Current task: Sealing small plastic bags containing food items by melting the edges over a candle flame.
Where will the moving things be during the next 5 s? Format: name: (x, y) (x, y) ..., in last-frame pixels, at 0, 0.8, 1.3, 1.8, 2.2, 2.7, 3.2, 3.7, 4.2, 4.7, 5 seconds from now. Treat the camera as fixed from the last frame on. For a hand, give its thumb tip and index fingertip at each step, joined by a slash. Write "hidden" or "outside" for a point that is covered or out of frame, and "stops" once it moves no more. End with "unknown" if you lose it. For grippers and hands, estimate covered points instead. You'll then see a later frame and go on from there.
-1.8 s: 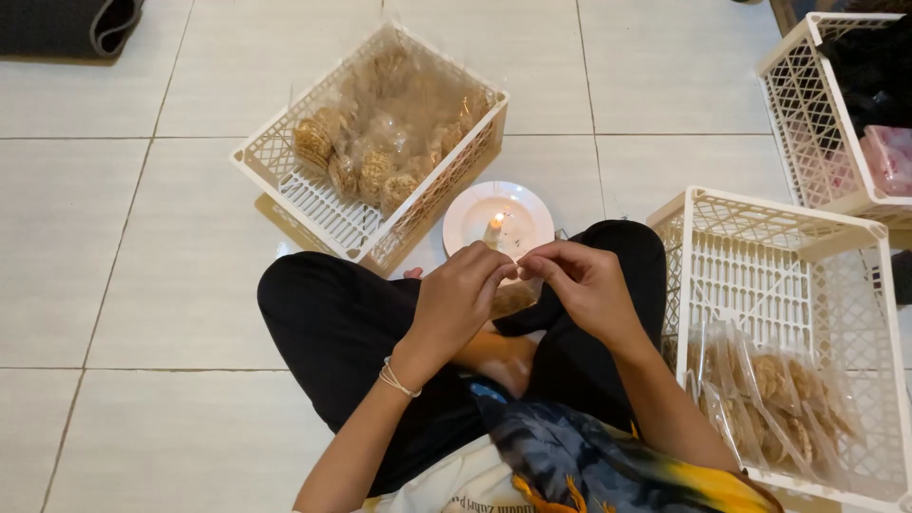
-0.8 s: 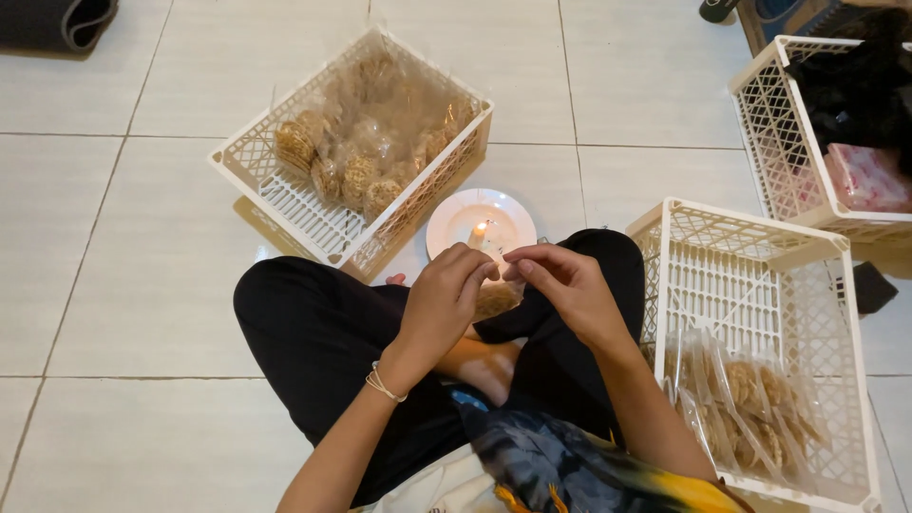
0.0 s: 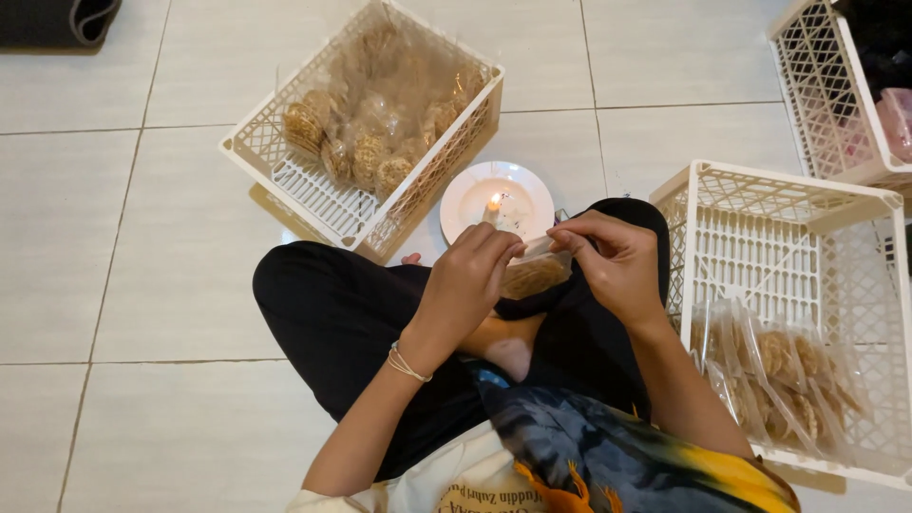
left hand: (516, 246)/(520, 254) (513, 237)/(518, 239) (505, 240)/(509, 240) (491, 242)/(497, 243) (487, 244)/(485, 258) (490, 225)/(487, 216) (530, 238)/(524, 244) (536, 241)/(531, 257) (527, 233)/(534, 262) (519, 239)/(528, 267) (524, 244)/(526, 242)
right hand: (555, 233)/(551, 235) (587, 215)/(580, 219) (587, 215)/(582, 218) (588, 219)/(579, 226) (586, 223)/(577, 234) (575, 227)/(568, 234) (567, 234)/(558, 242) (570, 233)/(559, 237) (559, 239)/(549, 228) (540, 260)/(536, 255) (544, 256)/(537, 259)

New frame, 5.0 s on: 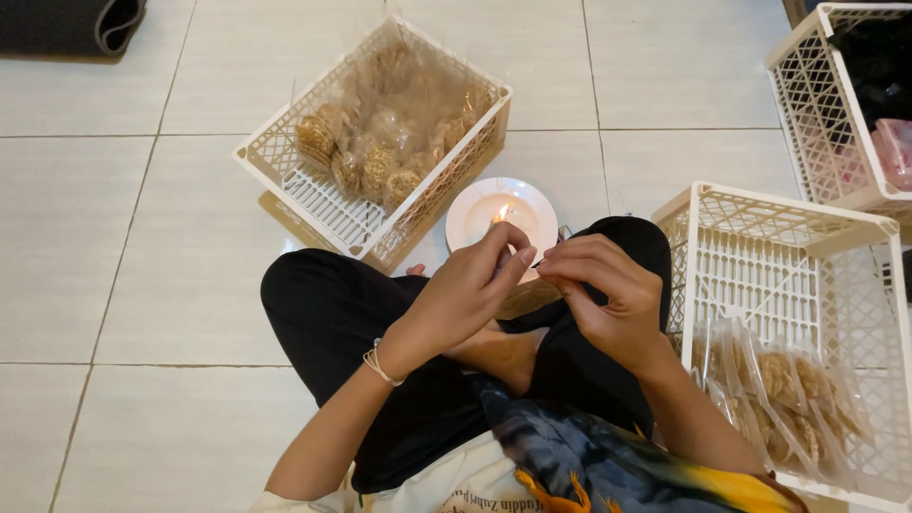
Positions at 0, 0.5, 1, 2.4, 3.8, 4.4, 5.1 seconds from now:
small clear plastic bag of round crackers: (527, 295) (542, 289) (538, 286) (520, 275) (508, 278) (537, 285) (539, 288)
left hand: (526, 256)/(527, 254) (534, 258)/(540, 259) (531, 254)/(535, 260) (498, 255)/(492, 260) (480, 257)/(477, 264) (526, 264)/(522, 255) (523, 262)/(514, 263)
right hand: (545, 268)/(538, 270) (556, 264)/(555, 239) (559, 255)/(554, 240) (550, 241)/(541, 247) (548, 242)/(543, 241) (553, 255)/(545, 256) (580, 244)/(573, 248)

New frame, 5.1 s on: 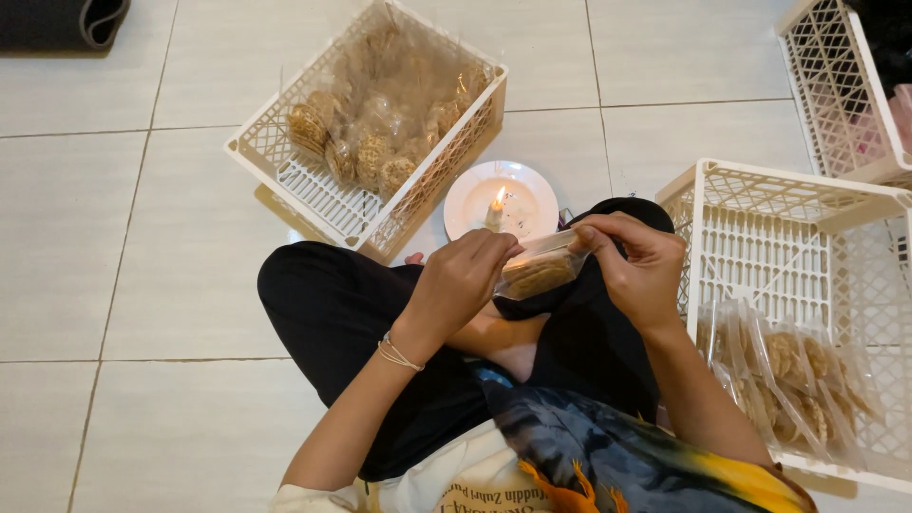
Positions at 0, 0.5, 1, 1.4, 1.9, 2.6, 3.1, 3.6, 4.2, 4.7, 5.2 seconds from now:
small clear plastic bag of round crackers: (539, 271) (522, 267) (525, 264) (523, 269) (503, 259) (485, 243) (482, 230) (485, 233) (485, 239) stops
left hand: (521, 244)/(512, 246) (485, 235)/(490, 236) (521, 234)/(514, 228) (525, 231)/(515, 232) (502, 226)/(493, 235) (475, 219)/(474, 224) (476, 216)/(478, 219) (475, 227)/(477, 223) (469, 233)/(472, 237) (464, 232)/(468, 236) (462, 235)/(461, 233)
right hand: (581, 223)/(574, 228) (562, 229)/(556, 232) (538, 233)/(529, 235) (549, 227)/(542, 227) (555, 217)/(534, 214) (503, 221)/(499, 224) (490, 225)/(487, 216) (500, 221)/(497, 220) (502, 223)/(496, 225) (506, 228)/(503, 220) (503, 230)/(501, 232)

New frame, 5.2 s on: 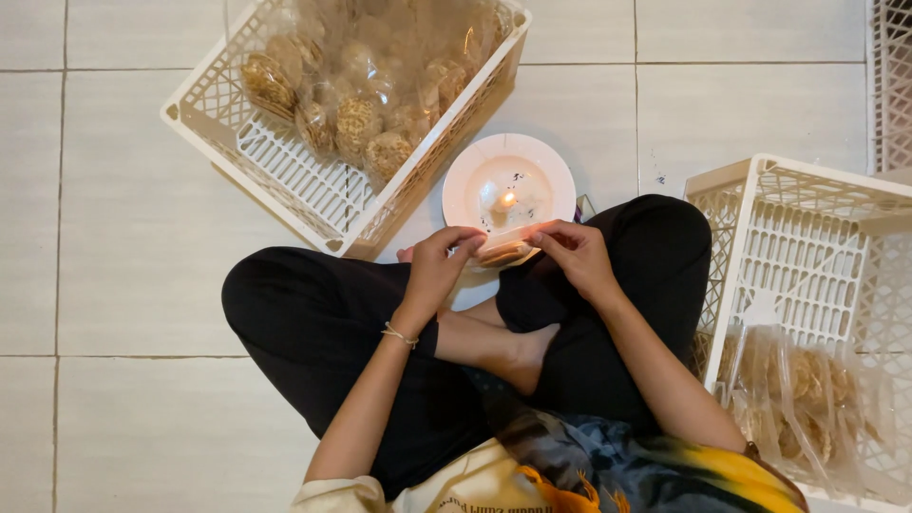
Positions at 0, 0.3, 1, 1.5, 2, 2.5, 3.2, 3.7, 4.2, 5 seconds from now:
left hand: (484, 242)/(483, 237) (466, 244)/(467, 235) (466, 247)/(467, 245) (452, 238)/(454, 246) (458, 242)/(447, 221) (511, 234)/(502, 238) (517, 237)/(513, 244) (513, 232)/(510, 238) (505, 235)/(505, 232) (460, 242)/(464, 235)

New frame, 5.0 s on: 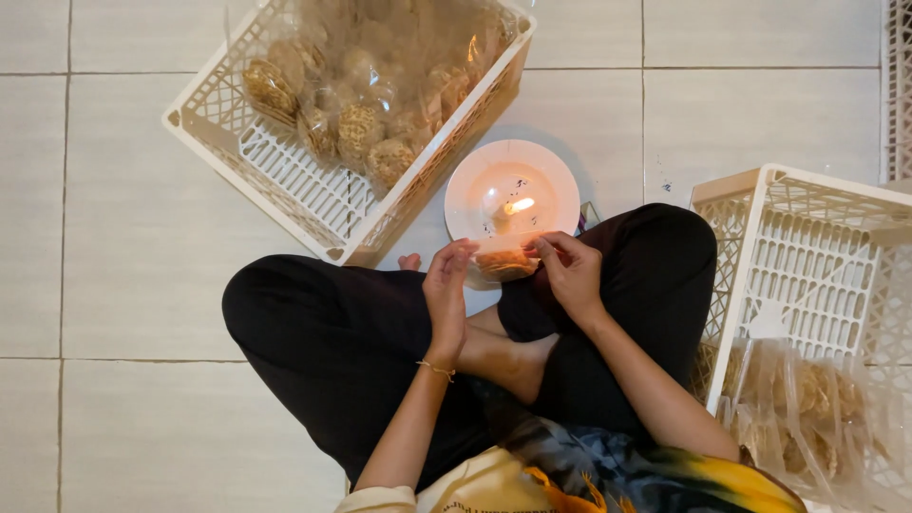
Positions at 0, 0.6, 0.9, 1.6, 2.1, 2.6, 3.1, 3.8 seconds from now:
small clear plastic bag of round crackers: (503, 261) (484, 260) (476, 255) (480, 259) (481, 268) (488, 277) stops
left hand: (463, 247)/(468, 240) (444, 238)/(453, 247) (440, 230)/(448, 239) (448, 230)/(456, 244) stops
right hand: (533, 238)/(524, 245) (517, 232)/(510, 239) (511, 235)/(503, 241) (512, 236)/(506, 241) (510, 239)/(505, 240) (519, 245)/(515, 243) stops

